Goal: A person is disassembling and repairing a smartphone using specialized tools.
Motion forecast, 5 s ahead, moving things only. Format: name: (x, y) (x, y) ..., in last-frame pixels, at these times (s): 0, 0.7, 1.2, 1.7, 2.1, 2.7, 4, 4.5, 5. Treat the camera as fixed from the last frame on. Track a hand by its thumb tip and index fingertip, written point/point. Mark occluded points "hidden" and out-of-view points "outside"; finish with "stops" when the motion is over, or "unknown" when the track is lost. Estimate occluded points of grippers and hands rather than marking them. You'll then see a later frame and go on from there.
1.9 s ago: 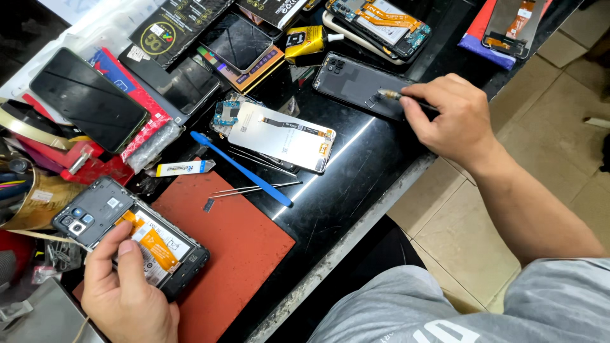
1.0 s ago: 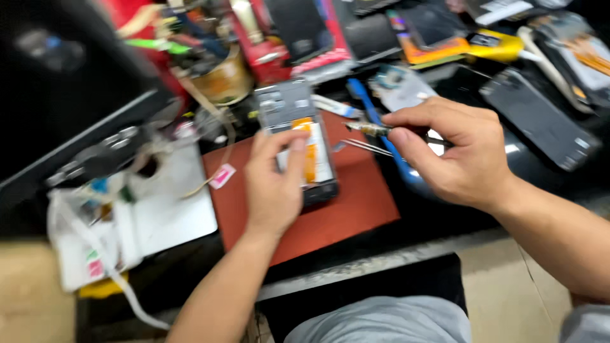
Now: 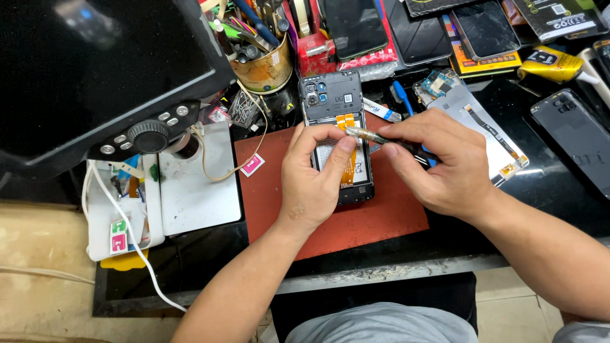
opened smartphone with orange flex cables: (336, 138) (339, 138) (339, 139) (337, 138) (339, 138) (335, 135) (339, 130) (349, 126) (355, 129)
precision screwdriver: (391, 144) (392, 146) (388, 150) (385, 151) (389, 150) (388, 151) (422, 121) (419, 114) (433, 117)
left hand: (348, 140)/(345, 138) (343, 141)/(346, 137) (340, 140)/(344, 139) (336, 141)/(340, 141) (338, 142)/(344, 138) (335, 138)/(340, 135) (338, 152)/(362, 140) (344, 158)/(371, 145) (343, 165)/(377, 147)
right hand: (388, 143)/(384, 133) (397, 142)/(388, 133) (390, 150)/(383, 136) (386, 153)/(382, 141) (393, 148)/(387, 140) (391, 152)/(387, 144) (419, 119)/(419, 118) (417, 112)/(414, 107) (422, 120)/(431, 79)

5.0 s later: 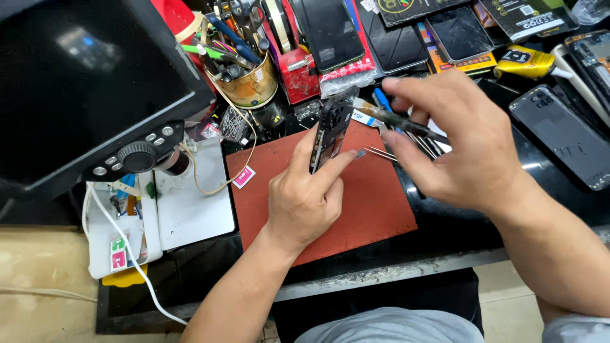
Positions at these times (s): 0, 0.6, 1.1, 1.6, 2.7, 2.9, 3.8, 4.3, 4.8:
opened smartphone with orange flex cables: (333, 136) (331, 135) (328, 136) (321, 151) (320, 150) (319, 149) (314, 143) (324, 137) (325, 135)
precision screwdriver: (398, 121) (396, 120) (389, 118) (369, 153) (367, 159) (366, 158) (385, 138) (389, 140) (385, 137)
left hand: (324, 171)/(354, 152) (325, 169)/(355, 154) (325, 171)/(351, 151) (325, 152)/(330, 144) (317, 150)/(326, 148) (317, 149)/(327, 147) (312, 160)/(337, 147) (321, 167)/(344, 153) (320, 169)/(346, 153)
right hand: (391, 124)/(391, 86) (390, 124)/(387, 86) (391, 117)/(384, 107) (370, 152)/(362, 140) (370, 158)/(364, 150) (371, 158)/(364, 152) (387, 138)/(383, 117) (384, 144)/(381, 110) (395, 132)/(382, 110)

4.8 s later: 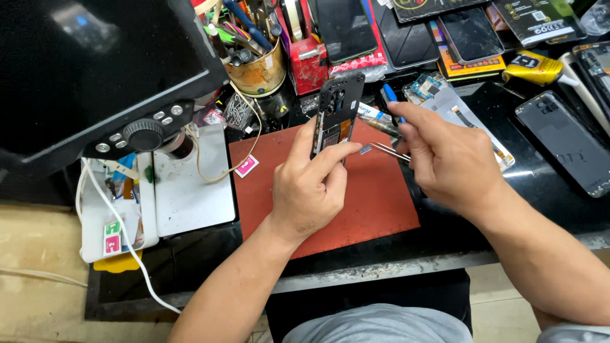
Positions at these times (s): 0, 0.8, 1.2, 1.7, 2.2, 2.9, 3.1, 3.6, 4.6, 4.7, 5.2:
opened smartphone with orange flex cables: (335, 127) (331, 131) (327, 140) (330, 140) (329, 139) (329, 138) (326, 136) (344, 134) (351, 128) (353, 126) (340, 141)
precision screwdriver: (396, 132) (395, 133) (383, 149) (381, 147) (383, 147) (387, 153) (399, 144) (416, 115) (422, 111) (422, 110) (409, 132)
left hand: (328, 161)/(357, 146) (327, 155)/(352, 138) (329, 142)/(339, 135) (336, 142)/(339, 139) (334, 141)/(338, 139) (336, 141)/(341, 138) (329, 143)/(343, 133) (338, 161)/(366, 148) (342, 170)/(367, 154) (343, 169)/(368, 155) (335, 155)/(355, 137)
right hand: (407, 128)/(395, 104) (399, 133)/(390, 114) (381, 150)/(376, 139) (386, 147)/(366, 148) (386, 149)/(378, 138) (389, 152)/(379, 142) (397, 145)/(396, 138) (422, 117)/(417, 112) (440, 103)/(430, 80) (433, 109)/(432, 77) (409, 135)/(408, 117)

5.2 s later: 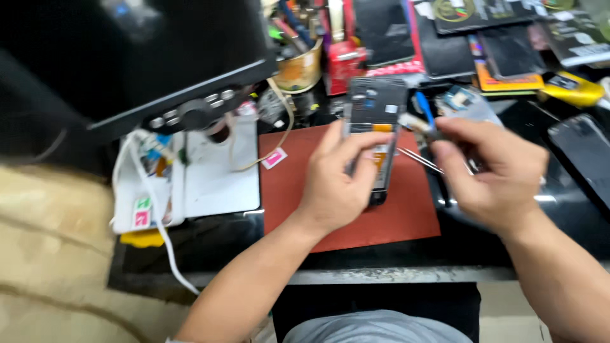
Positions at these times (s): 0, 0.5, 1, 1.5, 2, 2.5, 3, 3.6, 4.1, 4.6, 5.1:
opened smartphone with orange flex cables: (372, 140) (367, 140) (366, 140) (367, 140) (364, 138) (362, 136) (363, 136) (370, 135) (379, 136) (383, 136) (386, 136)
precision screwdriver: (440, 138) (420, 154) (414, 156) (419, 154) (420, 157) (419, 158) (420, 157) (451, 131) (466, 124) stops
left hand: (365, 153)/(387, 137) (372, 145)/(377, 139) (370, 144)/(372, 142) (371, 142)/(374, 141) (370, 141)/(374, 141) (370, 140)/(374, 140) (371, 142)/(375, 141) (364, 149)/(391, 137) (367, 162)/(399, 151) (365, 166)/(403, 156) (366, 170)/(404, 157)
right hand: (440, 141)/(441, 123) (431, 153)/(419, 142) (422, 158)/(414, 145) (422, 159)/(417, 145) (425, 158)/(418, 147) (423, 160)/(416, 152) (423, 160)/(418, 153) (456, 137)/(456, 125) (468, 125)/(468, 118) (469, 127)/(475, 93) (472, 121)/(466, 97)

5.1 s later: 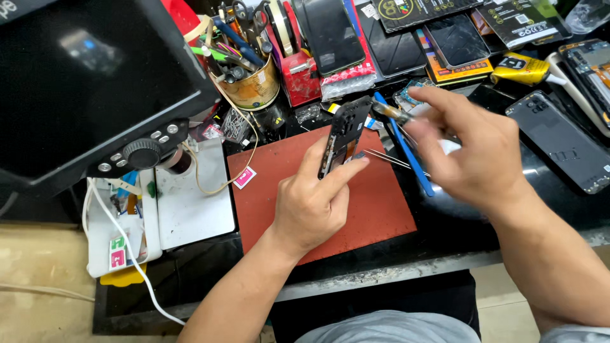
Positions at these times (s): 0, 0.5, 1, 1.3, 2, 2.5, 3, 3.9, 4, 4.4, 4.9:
opened smartphone with orange flex cables: (343, 143) (335, 153) (327, 153) (328, 154) (325, 151) (332, 145) (337, 143) stops
precision screwdriver: (412, 122) (410, 123) (386, 161) (380, 161) (379, 162) (387, 145) (389, 134) (401, 134) (400, 134) (399, 136) (391, 129)
left hand: (331, 178)/(363, 161) (330, 166)/(353, 149) (335, 157)/(338, 151) (330, 156)/(337, 151) (326, 151)/(338, 149) (327, 168)/(352, 150) (330, 171)/(355, 154) (334, 178)/(360, 160) (333, 178)/(361, 160) (336, 173)/(361, 160) (336, 173)/(361, 160)
right hand: (421, 117)/(411, 95) (410, 129)/(406, 113) (386, 159)/(379, 150) (382, 163)/(376, 152) (382, 163)/(375, 154) (389, 147)/(390, 140) (389, 138)/(391, 131) (418, 126)/(406, 99) (412, 132)/(403, 99) (389, 142)/(392, 106) (395, 129)/(388, 121)

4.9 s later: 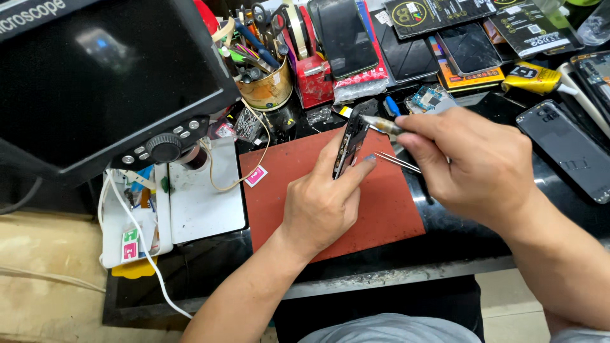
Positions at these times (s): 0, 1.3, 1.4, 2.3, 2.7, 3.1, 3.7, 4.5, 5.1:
opened smartphone with orange flex cables: (353, 143) (343, 156) (342, 156) (339, 154) (339, 153) (341, 153) (343, 150) (349, 144) (343, 150)
precision screwdriver: (404, 132) (389, 172) (385, 172) (389, 169) (390, 168) (417, 142) (412, 143) stops
left hand: (347, 174)/(372, 163) (347, 161)/(351, 158) (344, 161)/(349, 159) (340, 153)/(350, 157) (340, 154)/(352, 152) (336, 164)/(356, 154) (339, 167)/(361, 158) (341, 172)/(365, 162) (339, 165)/(362, 154)
right hand: (408, 133)/(402, 125) (387, 175)/(381, 166) (385, 177)/(379, 167) (389, 174)/(382, 167) (391, 172)/(387, 163) (416, 141)/(418, 145) (415, 141)/(411, 140) (417, 146)/(416, 113) (423, 137)/(410, 121)

